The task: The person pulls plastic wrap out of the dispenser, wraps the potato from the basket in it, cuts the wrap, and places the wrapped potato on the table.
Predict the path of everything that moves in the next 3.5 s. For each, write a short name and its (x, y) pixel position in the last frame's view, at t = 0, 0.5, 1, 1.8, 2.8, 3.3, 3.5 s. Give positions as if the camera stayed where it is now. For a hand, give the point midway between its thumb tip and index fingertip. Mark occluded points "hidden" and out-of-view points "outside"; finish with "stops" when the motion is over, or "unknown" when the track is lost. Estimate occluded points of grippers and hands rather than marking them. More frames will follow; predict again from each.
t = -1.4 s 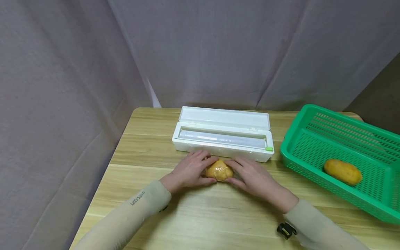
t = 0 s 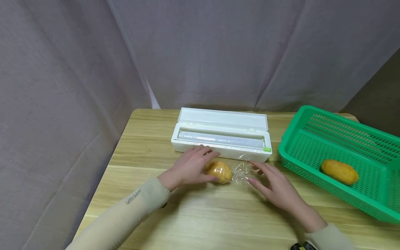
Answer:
green cutter slider: (267, 149) (267, 149) (267, 149) (269, 149) (266, 149) (262, 149) (248, 147)
left hand: (226, 164) (244, 151) (264, 148) (273, 150) (270, 147) (264, 147) (253, 146)
right hand: (256, 170) (270, 168) (273, 161) (270, 152) stops

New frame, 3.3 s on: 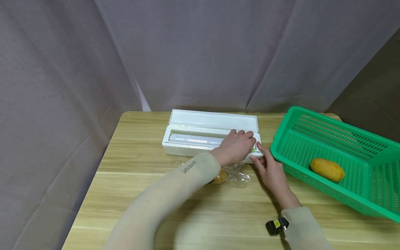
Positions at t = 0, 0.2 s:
green cutter slider: (254, 149) (240, 148)
left hand: (256, 148) (245, 147)

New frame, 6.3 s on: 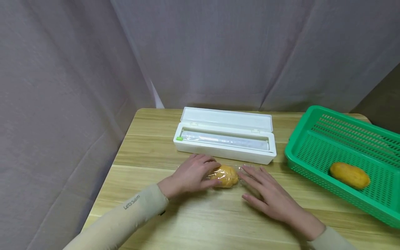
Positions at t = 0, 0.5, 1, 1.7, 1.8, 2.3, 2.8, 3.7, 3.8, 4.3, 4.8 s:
yellow potato: (224, 176) (224, 179) (226, 182) (227, 184) (227, 184) (228, 184) stops
clear plastic wrap sheet: (225, 175) (220, 182) (221, 193) (224, 198) (224, 197) (226, 198) (226, 198) (226, 198) (226, 198) (226, 202) (223, 201)
left hand: (227, 173) (225, 171) (226, 177) (222, 181) (221, 182) (224, 190) (226, 190) stops
right hand: (246, 183) (247, 182) (244, 178) (256, 166) (256, 165) (251, 163) (248, 160) (240, 155) (238, 157) (234, 172) (237, 175)

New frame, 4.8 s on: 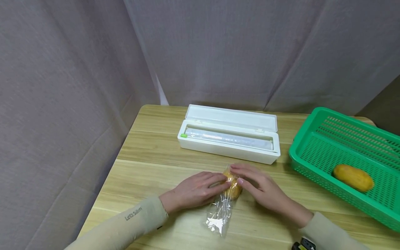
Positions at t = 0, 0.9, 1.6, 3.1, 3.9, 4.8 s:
clear plastic wrap sheet: (225, 199) (223, 204) (225, 194) (240, 189) (231, 186) (229, 182)
left hand: (231, 188) (231, 191) (228, 183) (238, 186) (233, 180) (237, 196)
right hand: (240, 173) (235, 175) (248, 168) (250, 180) (251, 193) (253, 188)

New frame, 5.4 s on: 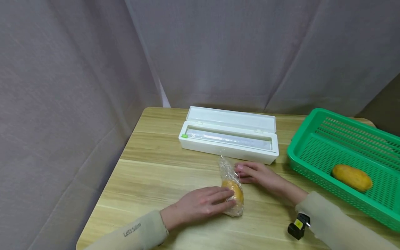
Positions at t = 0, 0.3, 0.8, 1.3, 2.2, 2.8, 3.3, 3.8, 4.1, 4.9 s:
clear plastic wrap sheet: (231, 187) (233, 188) (234, 188) (235, 188) (235, 198) (235, 198) (237, 198) (236, 195) (234, 194) (231, 189)
left hand: (235, 204) (236, 206) (237, 208) (238, 208) (237, 202) (237, 199) (237, 200) (233, 197) (231, 197) (229, 191)
right hand: (244, 165) (237, 165) (235, 164) (238, 159) (238, 179) (242, 183) (241, 196) (247, 184) (243, 186) (243, 188)

